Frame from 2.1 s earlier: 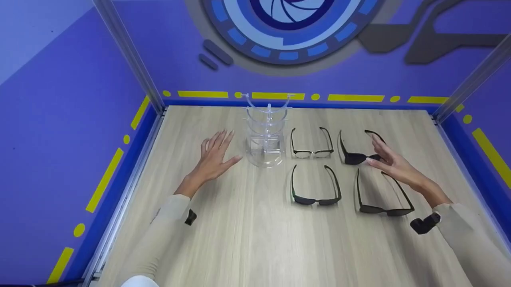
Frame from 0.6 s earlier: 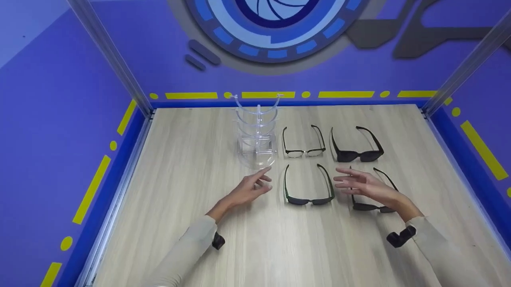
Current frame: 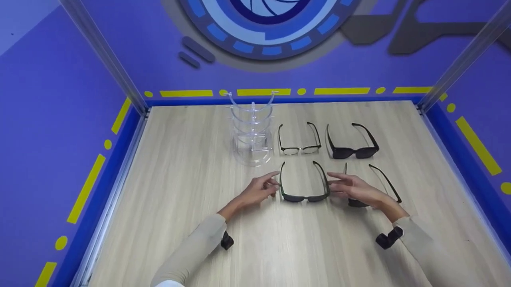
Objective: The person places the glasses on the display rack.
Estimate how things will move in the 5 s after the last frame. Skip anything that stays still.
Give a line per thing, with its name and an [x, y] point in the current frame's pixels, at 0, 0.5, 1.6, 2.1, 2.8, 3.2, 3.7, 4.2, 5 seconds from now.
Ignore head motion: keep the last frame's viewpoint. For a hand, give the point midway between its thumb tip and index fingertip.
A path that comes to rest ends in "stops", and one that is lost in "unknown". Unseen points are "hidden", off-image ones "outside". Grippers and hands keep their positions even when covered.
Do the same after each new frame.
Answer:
green-sided dark sunglasses: [306, 199] [305, 198] [298, 200] [289, 200] [276, 197] [270, 195] [268, 192] [265, 180] [260, 161]
left hand: [281, 182] [283, 183] [278, 183] [268, 184] [254, 182] [249, 179] [247, 175] [243, 166] [240, 149]
right hand: [332, 183] [328, 183] [324, 185] [316, 185] [303, 183] [298, 181] [295, 176] [292, 166] [286, 149]

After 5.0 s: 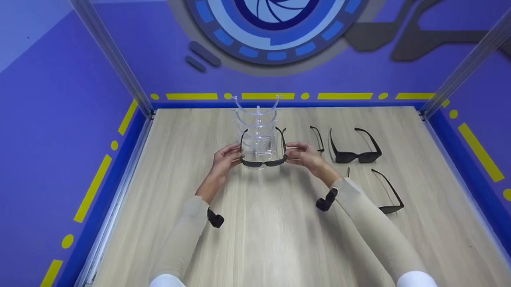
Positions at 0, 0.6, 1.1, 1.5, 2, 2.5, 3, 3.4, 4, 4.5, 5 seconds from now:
green-sided dark sunglasses: [263, 163] [259, 152] stops
left hand: [244, 152] [241, 144] [240, 142] [239, 143] [239, 142] [233, 144] [232, 154] [244, 164] [283, 178] [314, 185] [335, 194]
right hand: [290, 152] [284, 143] [282, 144] [281, 145] [280, 144] [285, 144] [301, 148] [320, 156] [373, 164] [408, 172] [408, 189]

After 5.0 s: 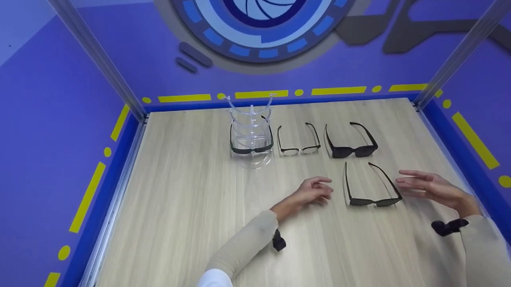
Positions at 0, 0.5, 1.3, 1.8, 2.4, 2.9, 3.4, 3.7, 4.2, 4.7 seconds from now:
thin-armed black sunglasses: [374, 203] [374, 203] [373, 202] [374, 204] [369, 202] [359, 199] [353, 200] [350, 202] [344, 202] [331, 205]
left hand: [333, 190] [345, 194] [350, 194] [351, 196] [344, 192] [335, 187] [329, 187] [327, 188] [321, 187] [308, 190]
right hand: [406, 181] [399, 189] [399, 191] [400, 195] [396, 189] [387, 185] [380, 187] [377, 187] [371, 187] [358, 189]

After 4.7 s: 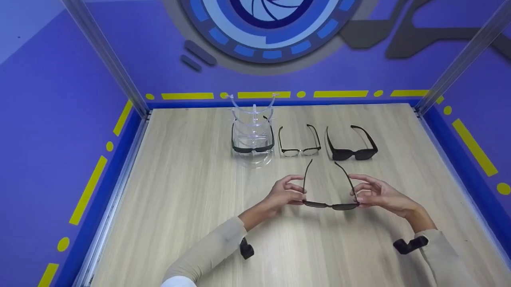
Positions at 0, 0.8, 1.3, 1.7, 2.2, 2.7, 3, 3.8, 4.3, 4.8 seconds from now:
thin-armed black sunglasses: [330, 206] [308, 202] [299, 196] [289, 193] [281, 184] [275, 177] [271, 173] [270, 174] [265, 164] [262, 153]
left hand: [307, 190] [287, 189] [276, 184] [268, 180] [259, 172] [252, 166] [249, 163] [247, 165] [243, 156] [241, 146]
right hand: [357, 191] [334, 188] [324, 182] [315, 179] [307, 170] [301, 163] [297, 159] [295, 160] [291, 151] [287, 141]

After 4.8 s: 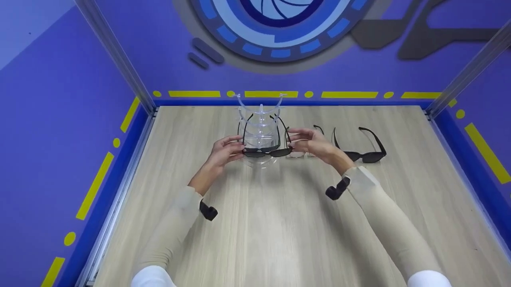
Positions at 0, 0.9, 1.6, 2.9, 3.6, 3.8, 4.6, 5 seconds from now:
thin-armed black sunglasses: [267, 153] [261, 140] stops
left hand: [247, 146] [242, 132] [241, 131] [242, 130] [241, 131] [239, 132] [237, 147] [243, 157]
right hand: [294, 142] [286, 132] [285, 135] [285, 132] [285, 132] [288, 133] [305, 145] [317, 151]

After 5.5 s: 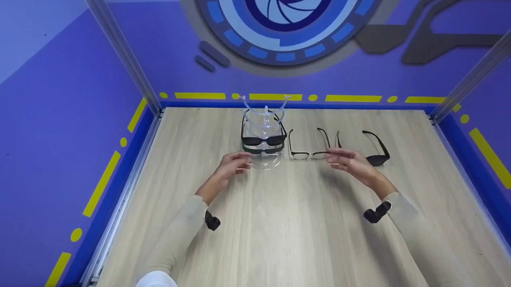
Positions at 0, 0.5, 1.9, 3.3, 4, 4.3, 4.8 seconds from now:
left hand: [254, 161] [240, 145] [247, 134] [245, 134] [238, 150] [247, 159] [273, 168]
right hand: [331, 157] [313, 146] [288, 130] [292, 132] [309, 140] [318, 146] [335, 151]

